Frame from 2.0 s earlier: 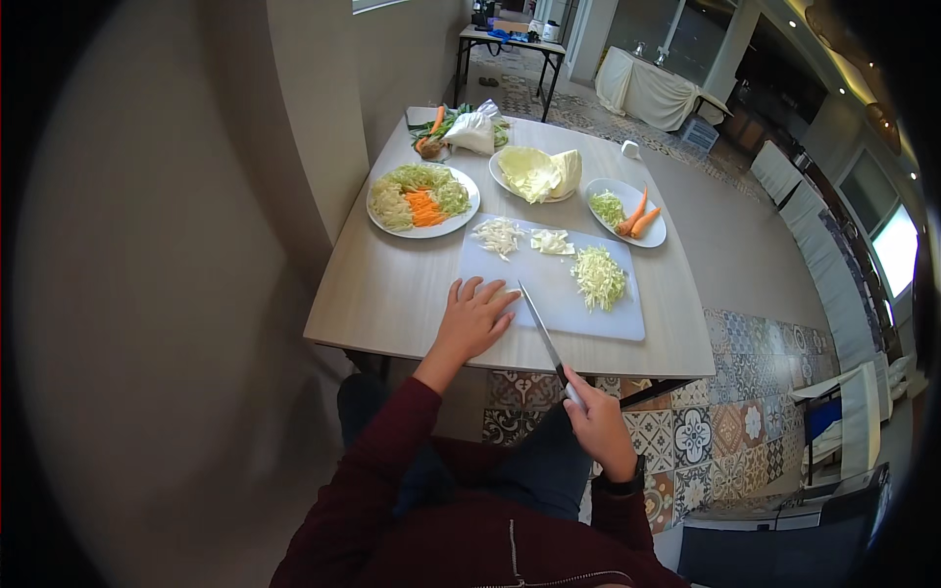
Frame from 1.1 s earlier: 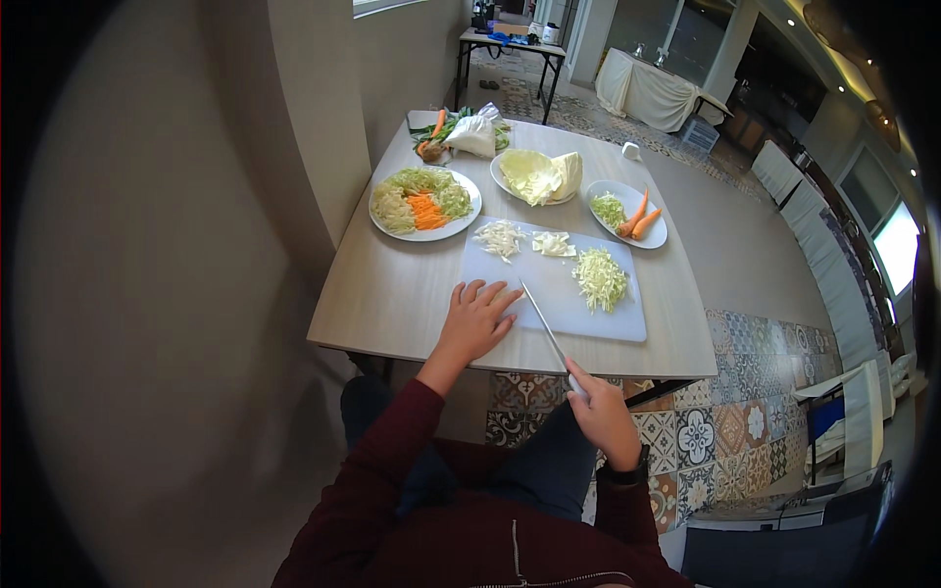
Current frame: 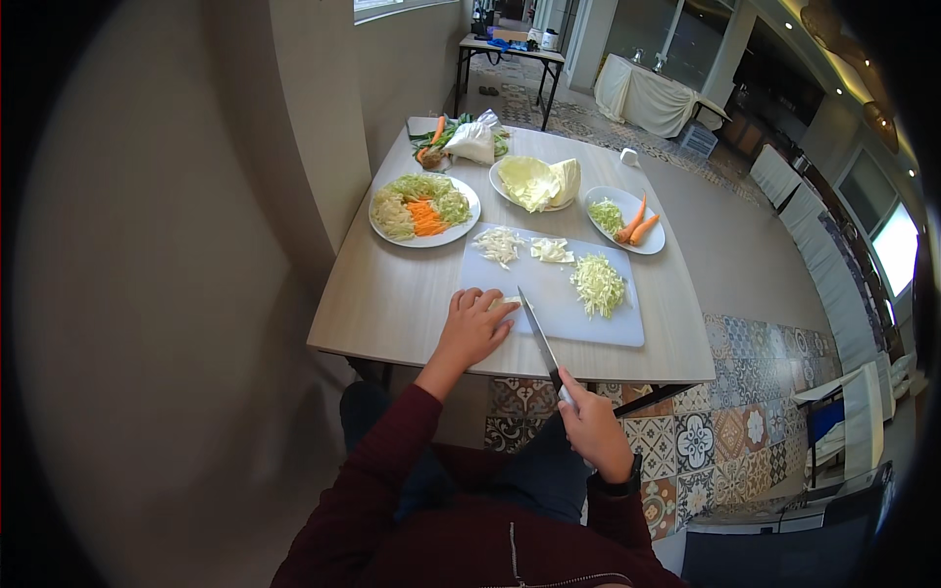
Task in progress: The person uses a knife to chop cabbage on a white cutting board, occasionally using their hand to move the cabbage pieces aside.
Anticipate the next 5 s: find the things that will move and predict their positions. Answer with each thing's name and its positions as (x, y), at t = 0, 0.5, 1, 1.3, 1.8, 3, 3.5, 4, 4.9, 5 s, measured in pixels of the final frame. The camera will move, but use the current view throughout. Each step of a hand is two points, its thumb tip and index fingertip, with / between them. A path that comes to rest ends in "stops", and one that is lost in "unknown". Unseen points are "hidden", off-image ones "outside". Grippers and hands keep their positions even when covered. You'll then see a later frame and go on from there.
right hand: (563, 404)/(563, 368) (550, 389)/(551, 353) (564, 411)/(565, 371) (566, 407)/(567, 367) (561, 408)/(561, 368) (569, 406)/(566, 365) (565, 405)/(565, 364) (564, 409)/(563, 369) (556, 395)/(552, 356) (563, 399)/(558, 359)

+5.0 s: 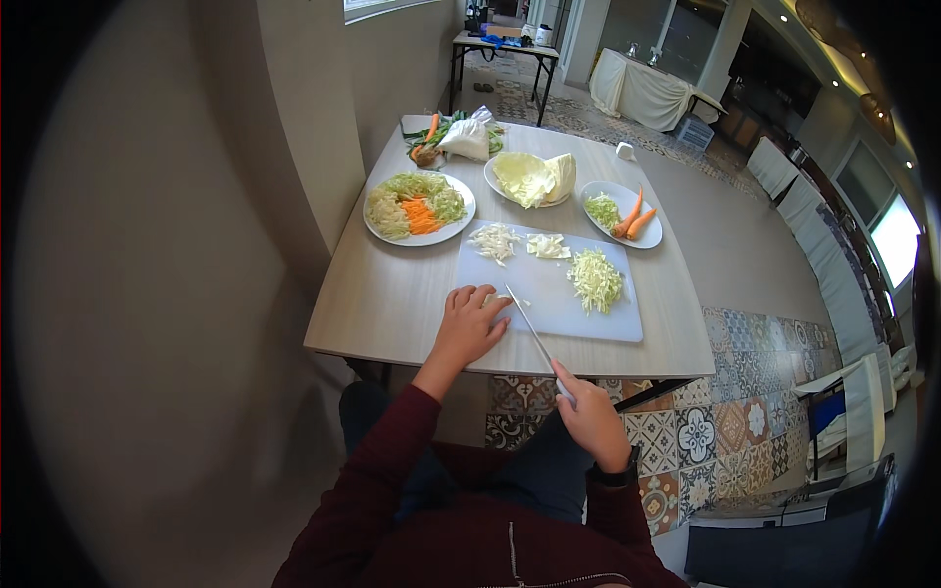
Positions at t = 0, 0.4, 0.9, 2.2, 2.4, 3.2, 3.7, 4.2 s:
kitchen knife with white handle: (540, 344) (543, 340) (542, 332) (558, 348) (552, 346) (565, 352) (561, 354) (569, 350)
left hand: (504, 321)/(509, 299) (495, 316)/(501, 299) (499, 317)/(506, 299) (529, 291)/(519, 284) (521, 282)/(512, 276) (491, 307)/(495, 297) stops
right hand: (561, 397)/(556, 356) (565, 392)/(560, 352) (563, 388)/(560, 348) (577, 404)/(571, 372) (574, 405)/(568, 373) (588, 409)/(583, 380) (581, 404)/(579, 375) (582, 399)/(583, 370)

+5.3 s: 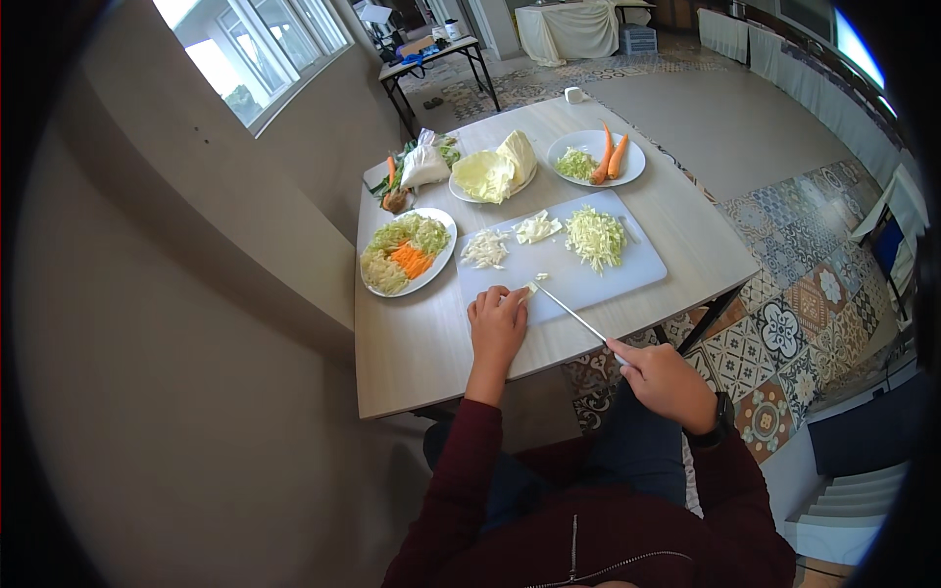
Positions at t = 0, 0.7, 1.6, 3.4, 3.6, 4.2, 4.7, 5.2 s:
kitchen knife with white handle: (585, 325) (580, 326) (577, 309) (601, 319) (601, 327) (581, 328) (567, 313) (577, 325)
left hand: (522, 307)/(525, 291) (520, 304)/(525, 289) (517, 285)/(511, 285) (504, 302)/(501, 281) (513, 302)/(510, 281) (518, 305)/(522, 293) stops
right hand: (626, 368)/(612, 340) (612, 364)/(598, 336) (617, 361)/(602, 332) (635, 370)/(624, 338) (632, 368)/(620, 337) (617, 370)/(603, 341) (600, 349)/(586, 323) (617, 373)/(604, 344)

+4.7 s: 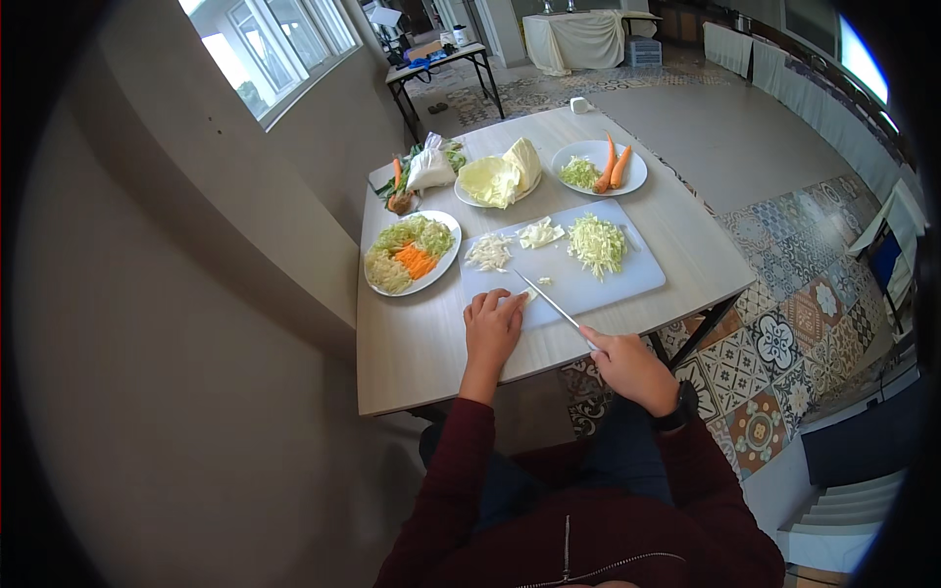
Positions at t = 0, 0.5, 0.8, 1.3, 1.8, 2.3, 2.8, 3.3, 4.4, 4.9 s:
kitchen knife with white handle: (566, 316) (576, 328) (580, 326) (578, 328) (580, 329) (574, 328) (570, 329) (568, 319) stops
right hand: (598, 352)/(584, 327) (613, 376)/(602, 347) (609, 369)/(598, 340) (611, 370)/(598, 340) (615, 369)/(600, 340) (601, 364)/(588, 336) (605, 380)/(590, 348) (597, 364)/(587, 333) (597, 366)/(585, 337) (607, 361)/(592, 332)

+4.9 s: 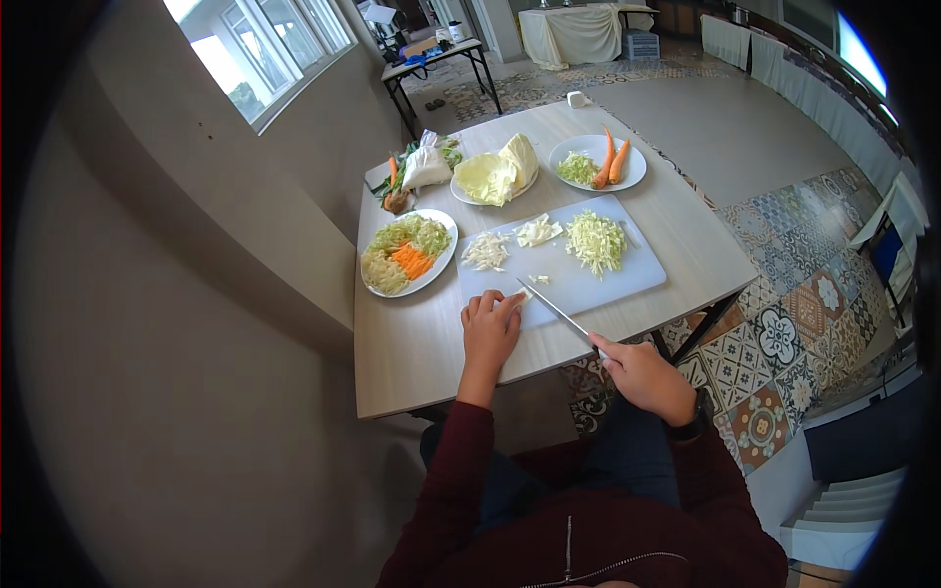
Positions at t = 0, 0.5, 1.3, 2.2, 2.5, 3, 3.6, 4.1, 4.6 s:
kitchen knife with white handle: (568, 319) (557, 313) (564, 311) (593, 284) (607, 274) (619, 265) (610, 261) stops
left hand: (515, 313)/(519, 298) (515, 312)/(520, 295) (520, 307)/(519, 287) (506, 356)/(494, 332) (509, 356)/(494, 332) (511, 359)/(494, 336) (508, 351)/(491, 323) (504, 334)/(492, 317) (516, 319)/(508, 294)
right hand: (608, 361)/(592, 332) (591, 351)/(576, 327) (605, 362)/(588, 329) (629, 319)/(628, 314) (639, 318)/(636, 311) (638, 307)/(637, 300) (628, 298)/(626, 295) (625, 300)/(624, 294) (627, 295)/(623, 287)

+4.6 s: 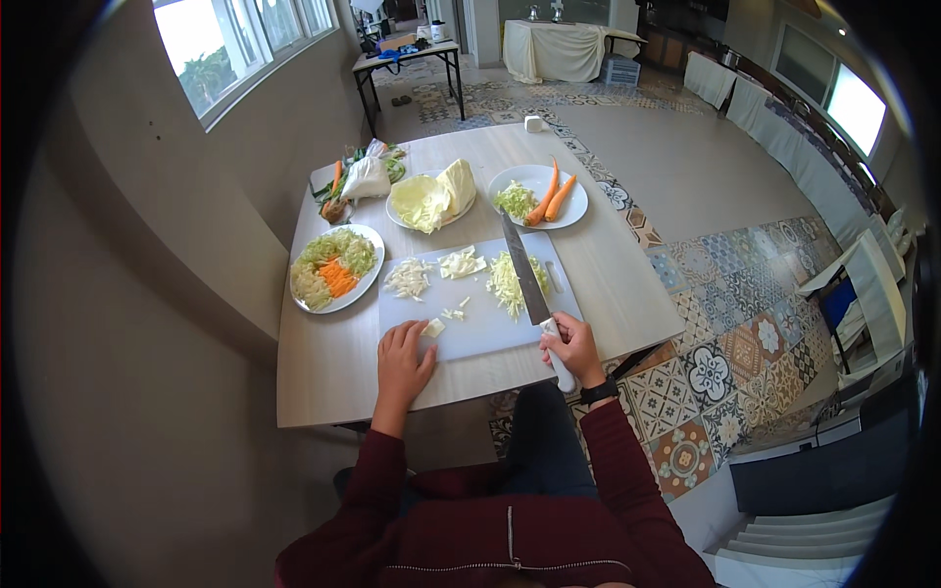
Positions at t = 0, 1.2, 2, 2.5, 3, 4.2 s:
kitchen knife with white handle: (535, 300) (493, 358) (482, 360) (488, 369) (473, 348) (488, 365)
right hand: (543, 337)/(541, 328) (533, 408)/(520, 370) (521, 406)/(506, 372) (527, 418)/(513, 385) (507, 392)/(492, 357) (526, 409)/(510, 375)

